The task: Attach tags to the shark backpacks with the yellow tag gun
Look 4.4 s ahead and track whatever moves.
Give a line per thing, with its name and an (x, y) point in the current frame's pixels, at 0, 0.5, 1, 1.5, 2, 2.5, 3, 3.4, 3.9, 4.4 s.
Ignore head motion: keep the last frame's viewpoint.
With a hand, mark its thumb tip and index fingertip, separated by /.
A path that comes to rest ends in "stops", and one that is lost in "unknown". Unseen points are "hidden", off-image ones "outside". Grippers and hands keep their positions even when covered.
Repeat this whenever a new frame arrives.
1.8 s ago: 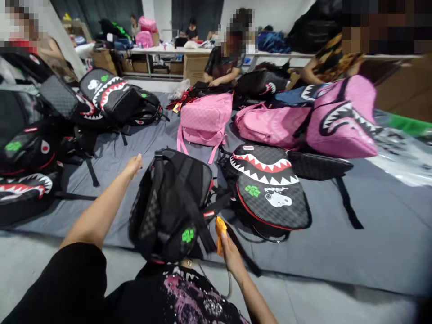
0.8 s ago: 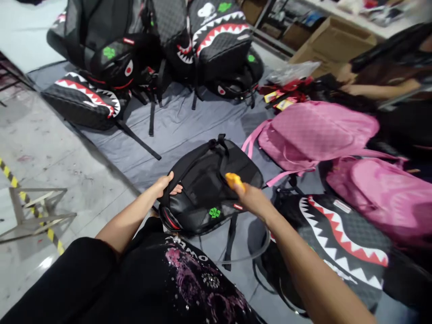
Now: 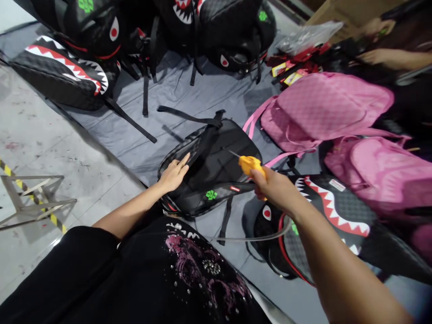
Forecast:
yellow tag gun: (251, 167) (281, 209) (278, 225) (241, 245) (201, 220) (209, 225) (212, 214) (210, 231) (193, 256) (184, 230)
black checkered shark backpack: (208, 169) (212, 169) (216, 174) (218, 173) (218, 170) (219, 168) (219, 169) (218, 168) (218, 166) (216, 165)
left hand: (187, 167)/(188, 158) (211, 209)/(217, 191) (208, 194)/(210, 188) (187, 177)/(185, 169) (184, 165)/(192, 176) (183, 163)/(194, 178) (180, 159)/(193, 173) (180, 158)/(192, 172) (180, 157)/(183, 170) (183, 202)/(201, 195)
right hand: (241, 179)/(240, 188) (279, 208)/(278, 217) (283, 225)/(283, 235) (242, 253)/(240, 253) (200, 230)/(203, 230) (204, 230)/(209, 231) (207, 218)/(210, 220) (206, 235)/(206, 236) (190, 258)/(189, 257) (181, 236)/(180, 233)

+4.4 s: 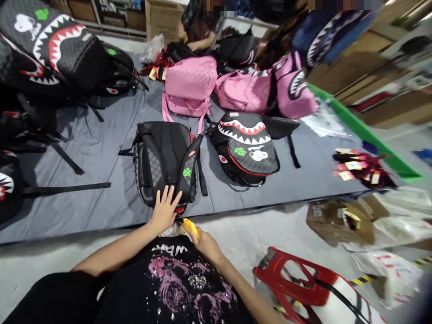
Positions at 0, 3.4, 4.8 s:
yellow tag gun: (191, 228) hidden (228, 201)
black checkered shark backpack: (167, 164) (194, 170) (191, 172)
left hand: (171, 210)/(176, 192) (208, 155)/(200, 161) (209, 158)/(199, 163)

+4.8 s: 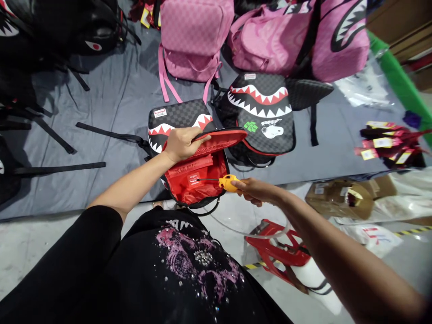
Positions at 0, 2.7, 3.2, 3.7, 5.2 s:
yellow tag gun: (229, 184) hidden hidden hidden (176, 133)
black checkered shark backpack: (189, 153) hidden hidden (271, 102) (271, 102)
black checkered shark backpack: hidden outside outside outside (138, 166)
left hand: (210, 137)/(198, 143) (70, 167)/(45, 163) outside outside (107, 167)/(114, 170)

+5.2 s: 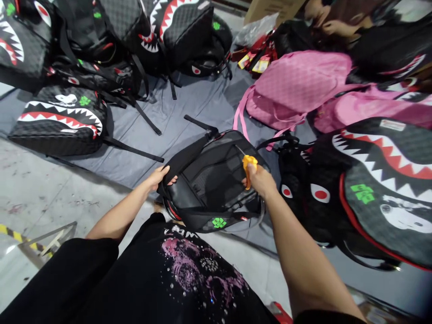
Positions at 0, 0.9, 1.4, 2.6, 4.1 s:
yellow tag gun: (249, 167) (227, 177) hidden (244, 253) (218, 232)
black checkered shark backpack: (213, 183) (210, 178) (222, 178) (232, 179) (229, 175)
left hand: (171, 165)/(173, 170) (180, 168)/(181, 164) (223, 222)/(232, 203) (187, 166)/(188, 168) (186, 163)/(198, 177)
right hand: (248, 165)/(246, 173) (227, 179)/(229, 188) unknown

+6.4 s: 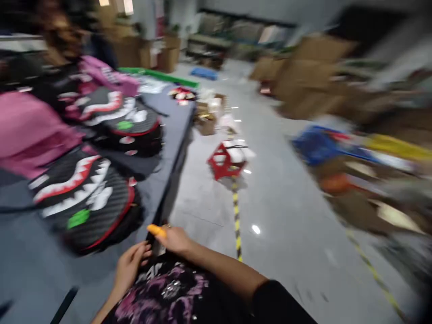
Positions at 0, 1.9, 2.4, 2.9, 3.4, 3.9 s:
yellow tag gun: (157, 231) (132, 183) (152, 189) (139, 201) (140, 206) (139, 214)
black checkered shark backpack: (88, 200) (94, 211) (94, 215) (97, 215) (102, 209) (100, 212)
right hand: (153, 241)/(156, 238) (133, 184)/(139, 181) (153, 200)/(156, 198) (134, 196)/(140, 208) (134, 206)/(142, 211) (134, 218)/(143, 217)

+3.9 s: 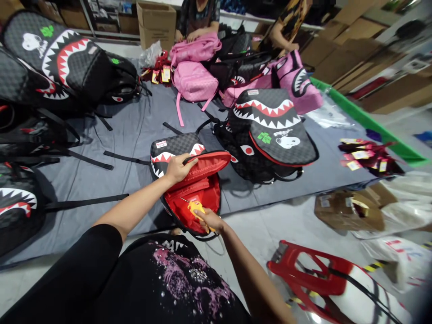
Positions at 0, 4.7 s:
yellow tag gun: (197, 210) (212, 192)
black checkered shark backpack: (188, 182) (277, 106)
black checkered shark backpack: (19, 212) (137, 167)
left hand: (196, 159)/(190, 166) (80, 116)/(79, 130)
right hand: (192, 207)/(197, 214) (210, 195)/(213, 198)

